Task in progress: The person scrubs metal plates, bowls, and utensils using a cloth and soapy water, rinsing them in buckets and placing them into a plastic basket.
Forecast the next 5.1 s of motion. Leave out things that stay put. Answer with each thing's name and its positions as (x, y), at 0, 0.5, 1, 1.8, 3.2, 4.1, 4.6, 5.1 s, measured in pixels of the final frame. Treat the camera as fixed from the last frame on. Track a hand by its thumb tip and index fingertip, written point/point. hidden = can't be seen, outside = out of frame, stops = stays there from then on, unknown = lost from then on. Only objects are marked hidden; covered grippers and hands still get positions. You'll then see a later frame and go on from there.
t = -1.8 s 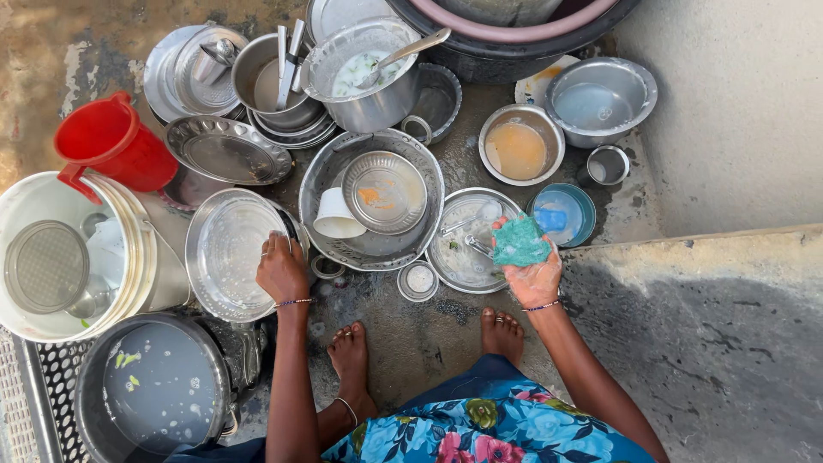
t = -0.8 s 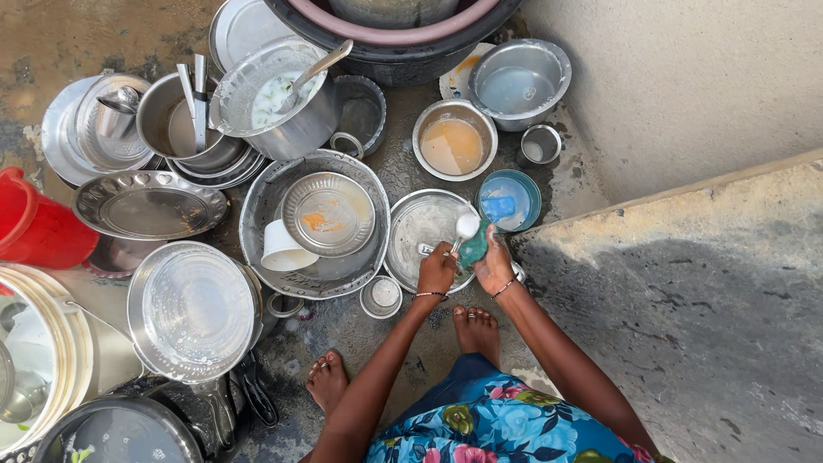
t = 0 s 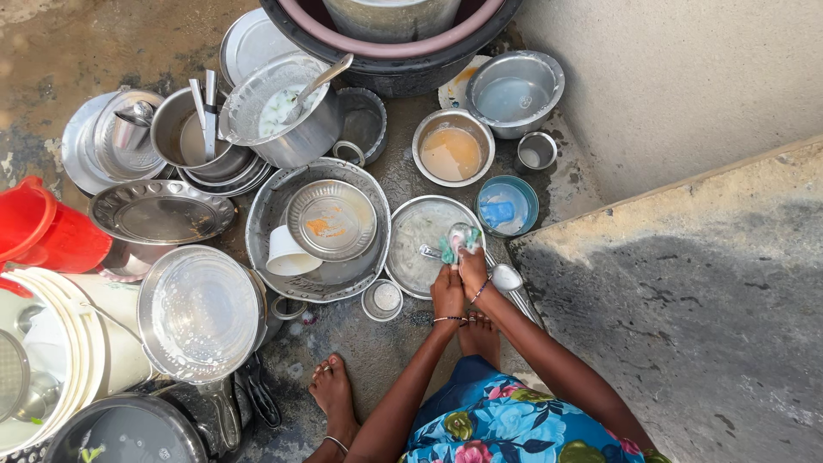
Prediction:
green scrubbing cloth: (460, 244) (431, 285) (417, 304) (415, 299) (444, 283) (444, 287) (468, 244) (478, 218)
small steel spoon: (457, 244) (415, 263) (376, 276) (154, 411) hidden hidden hidden hidden
white plastic cup: (292, 252) (292, 252) (292, 252) (292, 252) (290, 240) (264, 232) (350, 230) (390, 242)
left hand: (456, 267)/(459, 273) (398, 235)/(409, 234) (349, 253)/(355, 255) (164, 411)/(165, 393) (298, 241)/(300, 246) (291, 251)/(290, 246) (313, 221)/(346, 208) (370, 238)/(381, 233)
right hand: (462, 242)/(466, 233) (429, 285)/(432, 278) (407, 297)/(412, 290) (404, 295)/(414, 284) (442, 276)/(446, 273) (443, 278)/(443, 281) (469, 248)/(471, 242) (499, 205)/(499, 195)

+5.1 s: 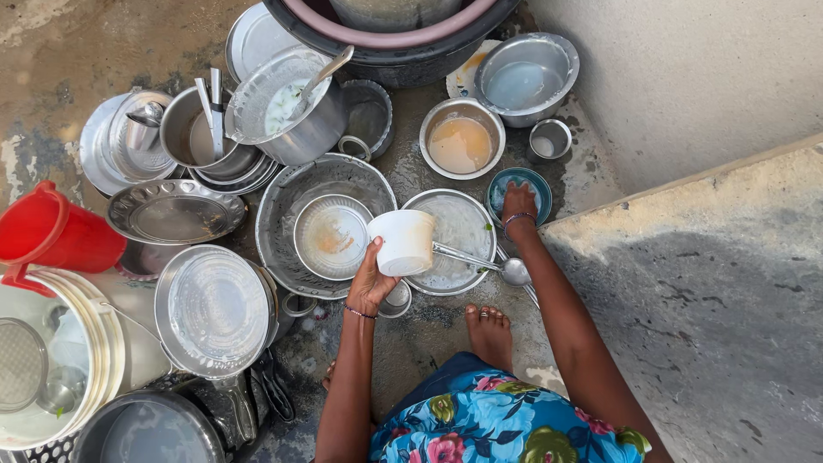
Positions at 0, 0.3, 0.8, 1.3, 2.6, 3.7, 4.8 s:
green scrubbing cloth: (492, 213) (497, 198) (437, 235) (427, 267) (430, 261) (527, 255) (498, 268)
white plastic cup: (401, 242) (412, 245) (402, 235) (414, 278) (416, 249) hidden hidden
left hand: (381, 239)/(393, 232) (382, 237)/(399, 230) (391, 234)/(383, 215) (395, 254)/(404, 242) (378, 237)/(404, 233) (477, 305)/(475, 294) (473, 300)/(473, 287)
right hand: (513, 198)/(513, 188) (503, 205)/(501, 191) (439, 236)/(439, 227) (436, 291)/(419, 282) (428, 279)/(417, 265) (521, 253)/(527, 244) (505, 274)/(494, 262)

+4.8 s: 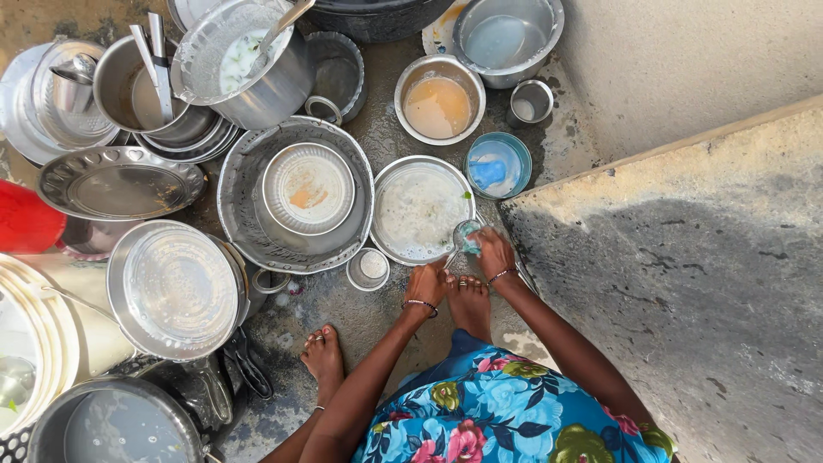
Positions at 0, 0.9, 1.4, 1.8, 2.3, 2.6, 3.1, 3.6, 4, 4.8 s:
green scrubbing cloth: (471, 239) (462, 218) (444, 231) (430, 223) (434, 226) (461, 232) (437, 244) (405, 241) (429, 213) (445, 248)
steel ladle: (459, 246) (457, 235) (449, 221) (421, 223) (427, 226) (421, 224) (411, 232) (422, 249) (427, 233) (266, 258)
left hand: (445, 272)/(445, 259) (445, 273)/(442, 255) (441, 261)/(439, 249) (419, 224)/(415, 211) (419, 221)/(415, 209) (383, 202)/(385, 195) (360, 205)/(378, 201) (375, 221)/(395, 204) (417, 224)/(420, 210) (223, 239)/(218, 229)
right hand: (477, 246)/(468, 233) (463, 210)/(466, 196) (465, 203)/(457, 203) (429, 220)/(441, 210) (437, 223)/(440, 232) (453, 223)/(456, 232) (423, 245)/(433, 241) (394, 243)/(394, 211) (417, 203)/(420, 201) (437, 244)/(442, 241)

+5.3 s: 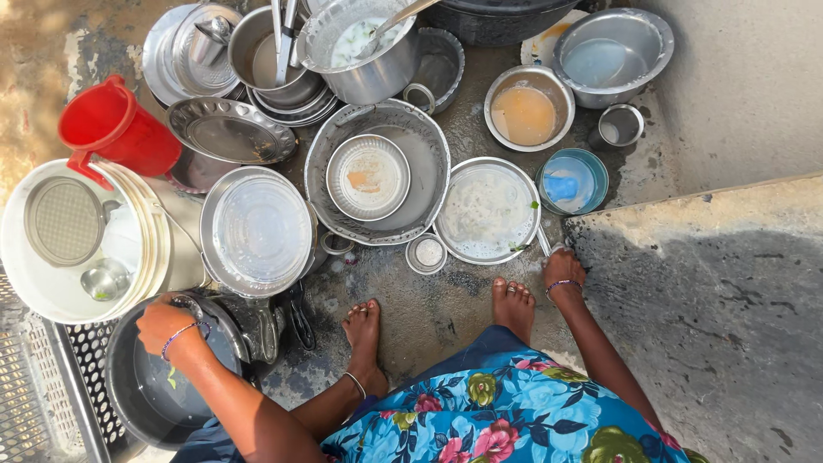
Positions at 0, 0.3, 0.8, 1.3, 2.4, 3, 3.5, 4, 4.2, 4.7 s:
green scrubbing cloth: (536, 249) (558, 251) (597, 253) (551, 210) (552, 183) (533, 187) (523, 191) (530, 178) (573, 175) (541, 159)
steel ladle: (203, 315) (216, 326) hidden hidden hidden hidden hidden hidden hidden hidden
long steel spatula: (545, 244) (549, 251) (567, 216) (494, 203) (514, 215) (515, 220) (509, 222) (507, 215) (485, 221) (508, 222)
left hand: (160, 309)/(155, 297) (181, 310)/(174, 303) (462, 218)/(466, 208) (498, 201)/(504, 210) (501, 228)/(503, 231) (510, 231)/(509, 229) (500, 234)/(497, 232) (499, 231)/(496, 224) (491, 220)/(484, 214) (503, 230)/(506, 241)
right hand: (547, 260)/(558, 258) (552, 268)/(561, 272) (579, 260)/(589, 262) (537, 209)/(542, 202) (583, 155)/(545, 149) (545, 169)/(535, 174) (529, 178)/(538, 176) (536, 170)/(533, 174) (581, 163)/(567, 155) (533, 159)/(532, 142)

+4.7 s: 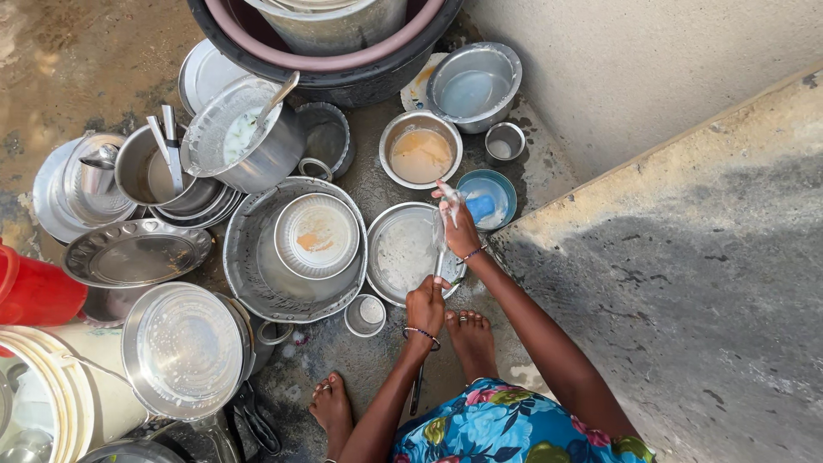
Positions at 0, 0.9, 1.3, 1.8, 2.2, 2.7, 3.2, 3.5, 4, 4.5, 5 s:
green scrubbing cloth: (450, 202) (451, 211) (450, 214) (450, 221) (452, 214) (460, 199) (457, 231) (456, 211) (454, 269) (450, 253) (408, 211)
long steel spatula: (438, 266) (441, 260) (443, 263) (446, 267) (442, 264) (441, 266) (446, 249) (432, 234) (380, 216) (390, 213) (393, 206)
left hand: (435, 276)/(442, 285) (436, 273)/(438, 254) (434, 281)/(434, 261) (441, 284)/(440, 265) (436, 286)/(434, 268) (434, 281)/(432, 268) (442, 261)/(448, 268) (415, 235)/(412, 224) (323, 158)/(331, 149) (333, 158)/(335, 150) (386, 188)/(392, 181)
right hand: (442, 204)/(438, 188) (449, 211)/(454, 200) (447, 222)/(449, 210) (462, 210)/(465, 205) (462, 207)/(460, 207) (456, 202)/(448, 196) (444, 234)/(440, 233) (447, 220)/(444, 214) (444, 268)/(441, 262) (445, 257)/(440, 249) (404, 219)/(406, 212)

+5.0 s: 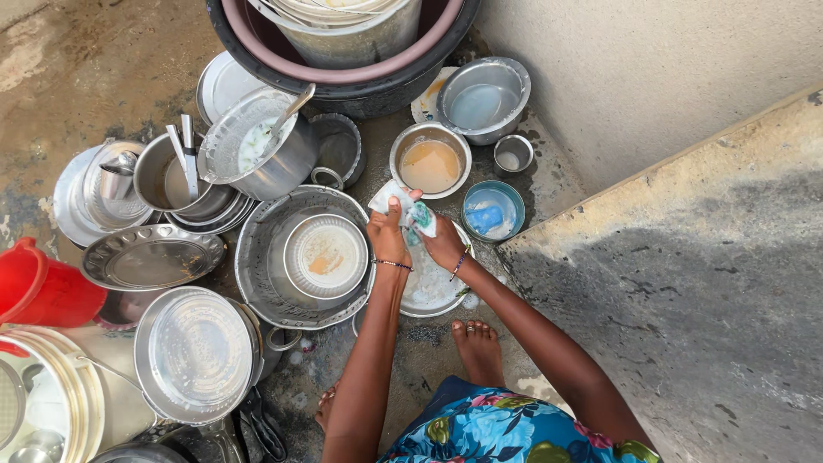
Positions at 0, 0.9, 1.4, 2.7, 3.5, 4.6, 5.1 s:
green scrubbing cloth: (419, 221) (412, 239) (429, 222) (453, 221) (452, 242) (459, 242) (447, 260)
long steel spatula: (405, 216) (436, 244) (414, 286) (420, 260) (433, 258) (430, 263) (430, 268)
left hand: (400, 197)/(406, 191) (380, 208)/(388, 189) (373, 224)/(408, 228) (418, 240)/(420, 273) (428, 245)/(437, 260) (436, 253)/(439, 249) (430, 255)/(441, 273)
right hand: (416, 229)/(418, 222) (417, 248)/(413, 212) (418, 221)/(422, 209) (440, 240)/(446, 232) (440, 245)/(447, 240) (446, 245)/(451, 238) (442, 254)/(446, 240)

